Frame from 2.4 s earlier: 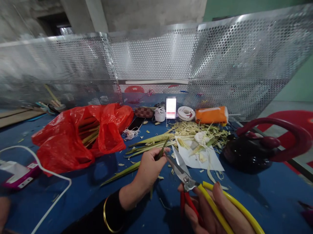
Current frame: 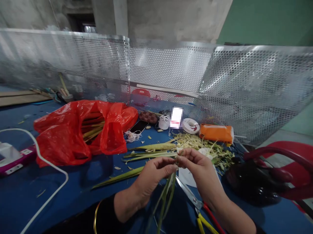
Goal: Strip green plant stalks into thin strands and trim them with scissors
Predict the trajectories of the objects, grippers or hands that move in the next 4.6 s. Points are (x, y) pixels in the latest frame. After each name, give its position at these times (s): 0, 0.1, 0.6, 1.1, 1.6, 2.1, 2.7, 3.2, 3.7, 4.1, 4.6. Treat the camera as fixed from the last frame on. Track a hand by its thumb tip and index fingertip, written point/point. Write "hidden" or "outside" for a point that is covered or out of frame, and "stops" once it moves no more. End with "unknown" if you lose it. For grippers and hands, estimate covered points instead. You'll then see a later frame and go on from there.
left hand: (179, 167)/(177, 165) (179, 169)/(176, 164) (177, 169)/(175, 168) (174, 163)/(173, 165) (176, 166)/(172, 167) (178, 166)/(172, 166) (175, 163)/(171, 164) (178, 166)/(172, 168) (176, 165)/(173, 169) (176, 165)/(173, 170) (178, 168)/(176, 169)
right hand: (177, 156)/(180, 157) (176, 157)/(181, 159) (176, 158)/(176, 158) (175, 161)/(175, 165) (175, 163)/(175, 167) (174, 163)/(177, 168) (175, 162)/(176, 166) (174, 161)/(176, 167) (173, 160)/(176, 167) (173, 159)/(175, 165) (179, 153)/(181, 161)

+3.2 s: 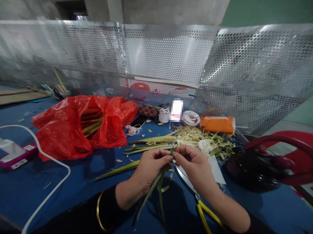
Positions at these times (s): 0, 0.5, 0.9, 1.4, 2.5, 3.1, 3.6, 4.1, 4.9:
small woven leaf figure: hidden hidden hidden hidden hidden (213, 112) hidden hidden (206, 112)
right hand: (173, 152)/(176, 157) (172, 151)/(175, 158) (172, 150)/(174, 156) (178, 145)/(181, 152) (209, 129)/(213, 126) (222, 114)/(220, 113) unknown

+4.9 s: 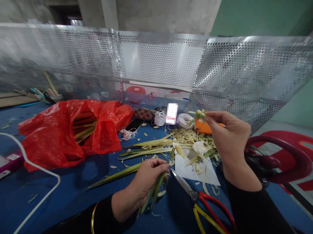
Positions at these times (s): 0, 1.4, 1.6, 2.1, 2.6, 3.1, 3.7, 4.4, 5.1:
green stalk split into strands: (168, 166) (154, 145) (157, 144) (164, 157) (169, 163) (162, 160) (162, 158) (170, 165) (172, 167)
left hand: (171, 165)/(168, 167) (156, 146)/(155, 145) (156, 144)/(162, 152) (169, 156)/(169, 162) (175, 167)/(175, 166) (165, 158)/(166, 154) (166, 156)/(167, 155) (174, 166)/(176, 165) (175, 171)/(178, 168)
right hand: (206, 117)/(205, 115) (176, 132)/(178, 136) (164, 148)/(161, 149) (175, 154)/(175, 155) (174, 151)/(179, 157) (174, 170)/(165, 172) (175, 158)/(170, 151) (175, 152)/(175, 158) (189, 143)/(187, 141)

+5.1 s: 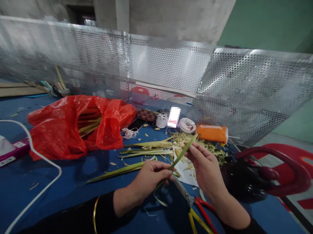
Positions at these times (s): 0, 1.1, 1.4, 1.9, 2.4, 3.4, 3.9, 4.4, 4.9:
green stalk split into strands: (172, 168) (171, 167) (171, 168) (164, 171) (161, 168) (166, 162) (170, 166) (168, 169) (168, 170)
left hand: (174, 173)/(177, 171) (173, 169)/(174, 166) (176, 170)/(175, 168) (173, 170)/(172, 169) (165, 160)/(171, 158) (166, 157)/(158, 147) (173, 177)/(169, 152) (171, 168)/(171, 164) (172, 173)/(174, 172)
right hand: (190, 146)/(188, 145) (175, 155)/(176, 156) (185, 147)/(186, 152) (168, 172)/(162, 171) (170, 183)/(157, 175) (170, 167)/(169, 172) (168, 162)/(172, 173) (171, 160)/(168, 164) (172, 161)/(171, 166)

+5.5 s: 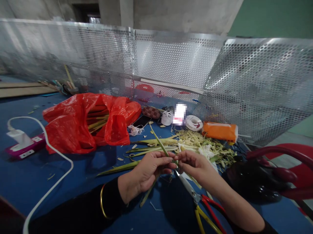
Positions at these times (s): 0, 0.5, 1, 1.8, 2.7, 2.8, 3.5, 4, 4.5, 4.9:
green stalk split into strands: (175, 162) (177, 167) (165, 164) (168, 165) (175, 160) (174, 160) (172, 162) (175, 163) stops
left hand: (174, 160)/(175, 157) (184, 181)/(182, 187) (170, 157)/(172, 160) (176, 166)/(174, 164) (176, 166)/(177, 159) (177, 166)/(175, 159) (175, 168)/(177, 165) (182, 171)/(176, 164) (177, 166)/(174, 159) (177, 168)/(175, 161)
right hand: (177, 163)/(175, 161) (174, 164)/(173, 169) (168, 190)/(159, 180) (162, 189)/(154, 183) (179, 154)/(181, 163) (178, 154)/(180, 163) (178, 165)/(172, 167) (178, 158)/(179, 164) (196, 163)/(188, 162) (192, 153)/(189, 153)

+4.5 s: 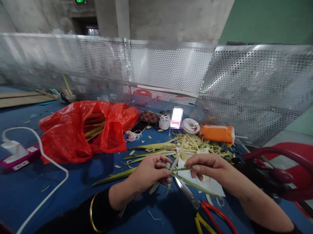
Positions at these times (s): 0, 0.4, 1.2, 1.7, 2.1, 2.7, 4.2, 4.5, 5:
green stalk split into strands: (171, 170) (172, 172) (174, 171) (174, 173) (171, 170) (170, 174) (174, 176) (176, 176) (165, 159)
left hand: (174, 172)/(172, 164) (174, 174)/(173, 167) (175, 175)/(173, 165) (175, 179)/(173, 166) (171, 178)/(168, 153) (170, 189)/(171, 155) (180, 182)/(181, 185) (178, 175)/(181, 186) (169, 159)/(171, 156)
right hand: (193, 168)/(186, 167) (188, 158)/(185, 158) (183, 176)/(191, 187) (180, 177)/(186, 189) (174, 173)/(179, 174) (175, 174)/(174, 178) (176, 162)/(178, 172) (177, 160)/(180, 169) (168, 172)/(169, 175)

